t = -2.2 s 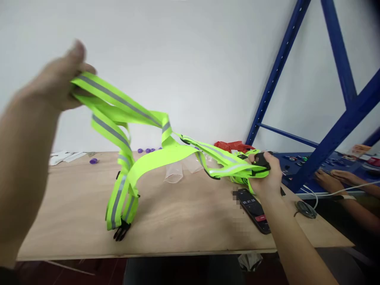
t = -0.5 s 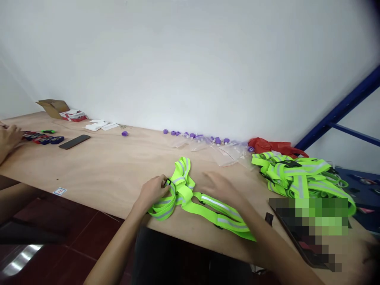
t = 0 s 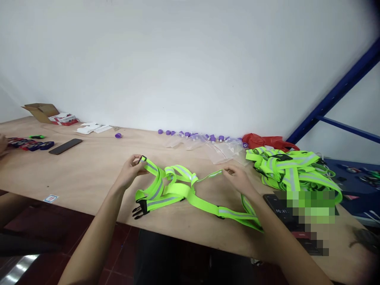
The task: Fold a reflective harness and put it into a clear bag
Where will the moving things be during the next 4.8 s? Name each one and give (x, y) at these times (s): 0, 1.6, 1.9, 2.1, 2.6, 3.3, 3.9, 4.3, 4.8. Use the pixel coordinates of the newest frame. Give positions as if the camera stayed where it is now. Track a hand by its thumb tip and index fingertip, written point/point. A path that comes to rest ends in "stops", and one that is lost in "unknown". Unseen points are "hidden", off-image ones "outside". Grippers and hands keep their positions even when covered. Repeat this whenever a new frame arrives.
neon green reflective harness: (181, 190) (176, 194) (180, 197) (179, 194) (175, 194) (190, 200) stops
left hand: (147, 162)/(143, 160) (88, 174)/(89, 174) (99, 174)/(84, 167) (162, 189)/(164, 179) (214, 240)/(225, 221) (271, 262)/(259, 222) (216, 244)/(220, 220) (222, 255)/(220, 222) (222, 255)/(220, 223)
right hand: (224, 170)/(222, 172) (237, 228)/(231, 219) (281, 229)/(274, 216) (266, 236)/(259, 225) (280, 248)/(263, 226) (276, 211)/(273, 192) (224, 200)/(224, 203) (188, 179)/(196, 182) (195, 187)/(197, 185)

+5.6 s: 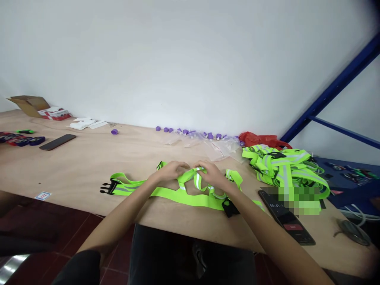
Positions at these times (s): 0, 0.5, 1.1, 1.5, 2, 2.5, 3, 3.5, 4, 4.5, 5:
neon green reflective harness: (190, 190) (194, 192) (192, 188) (192, 191) (194, 185) (194, 183) (190, 185) (192, 190) (194, 186) (193, 185) (191, 184)
left hand: (185, 173)/(191, 168) (199, 183)/(198, 179) (194, 172)/(190, 172) (184, 167)/(182, 167) (178, 152)/(177, 151) (180, 156)/(181, 152) (182, 211)/(183, 194) (186, 219)/(183, 199) (185, 219)/(184, 196) (185, 216)/(181, 196) (196, 223)/(196, 210)
right hand: (198, 170)/(192, 169) (202, 174)/(197, 173) (211, 204)/(220, 180) (215, 211)/(220, 186) (217, 222)/(210, 203) (220, 219)/(213, 203) (191, 160)/(190, 163) (183, 170)/(178, 165) (190, 157)/(185, 154) (191, 154)/(190, 145) (253, 214)/(246, 200)

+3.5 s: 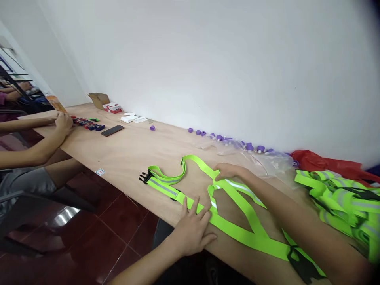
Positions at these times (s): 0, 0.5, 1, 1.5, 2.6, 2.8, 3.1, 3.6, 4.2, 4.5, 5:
neon green reflective harness: (226, 206) (229, 203) (228, 201) (226, 199) (230, 208) (228, 205) (228, 207) (226, 207) (233, 211) (239, 215) (239, 214)
left hand: (218, 238)/(215, 213) (216, 237)/(216, 210) (216, 233)/(212, 208) (230, 247)/(229, 231) (251, 238)/(255, 223) (247, 245)/(253, 229) (195, 195)/(195, 187) (153, 178)/(150, 178) (199, 193)/(193, 197) (221, 235)/(216, 229) (221, 224)/(222, 213)
right hand: (216, 180)/(210, 172) (227, 168)/(221, 163) (228, 164)/(228, 154) (318, 271)/(306, 246) (334, 281)/(321, 254) (322, 277)/(309, 256) (299, 264)/(298, 240) (199, 239)/(193, 222) (222, 243)/(220, 235) (259, 251)/(259, 236) (262, 249)/(258, 233)

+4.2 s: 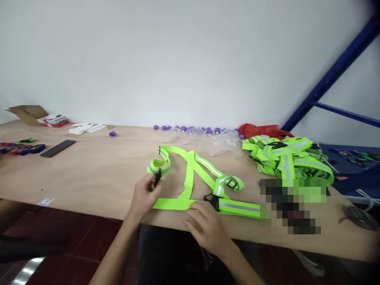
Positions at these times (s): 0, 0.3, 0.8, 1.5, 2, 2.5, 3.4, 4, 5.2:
neon green reflective harness: (193, 187) (202, 189) (202, 188) (206, 184) (208, 185) (210, 185) (209, 187) (209, 189) (206, 189)
left hand: (162, 183)/(157, 188) (191, 212)/(185, 208) (189, 202)/(189, 193) (197, 202)/(197, 188) (197, 204)/(198, 190) (198, 206)/(198, 192) (199, 206)/(200, 195) (202, 207)/(202, 194) (169, 206)/(166, 198)
right hand: (187, 217)/(185, 212) (220, 210)/(218, 199) (222, 208)/(218, 197) (225, 209)/(224, 196) (228, 208)/(229, 198) (231, 208)/(231, 198) (230, 208)/(230, 200) (226, 213)/(225, 195) (249, 225)/(245, 202)

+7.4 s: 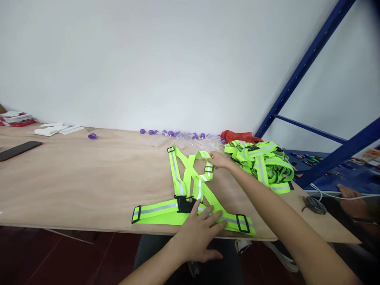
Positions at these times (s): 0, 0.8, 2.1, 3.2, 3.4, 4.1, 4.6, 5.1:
left hand: (228, 259)/(230, 222) (227, 259)/(228, 221) (227, 255)/(229, 223) (226, 255)/(229, 224) (226, 251)/(229, 224) (214, 166)/(212, 169) (214, 171)/(215, 174) (214, 170)/(214, 174)
right hand: (206, 160)/(208, 160) (211, 167)/(207, 163) (215, 152)/(211, 147) (213, 145)/(214, 140) (213, 145)/(214, 140) (215, 166)/(215, 159) (214, 158)/(212, 156) (213, 151)/(211, 150)

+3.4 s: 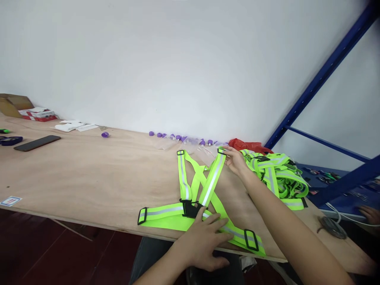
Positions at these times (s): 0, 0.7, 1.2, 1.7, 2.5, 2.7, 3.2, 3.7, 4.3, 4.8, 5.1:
left hand: (233, 267)/(237, 238) (222, 175)/(220, 178) (222, 180)/(223, 182) (221, 178)/(222, 183) (218, 180)/(218, 181) (218, 180)/(219, 180) (218, 178)/(220, 181) (218, 177)/(220, 180) (210, 166)/(209, 159) (148, 219)/(155, 206) (144, 204)/(148, 192)
right hand: (222, 152)/(223, 148) (223, 175)/(224, 167) (222, 166)/(220, 164) (221, 159)/(219, 157) (223, 165)/(225, 167) (222, 162)/(222, 161) (222, 153)/(219, 152) (218, 151)/(218, 148) (229, 180)/(228, 167) (249, 245)/(241, 230) (246, 217)/(238, 207)

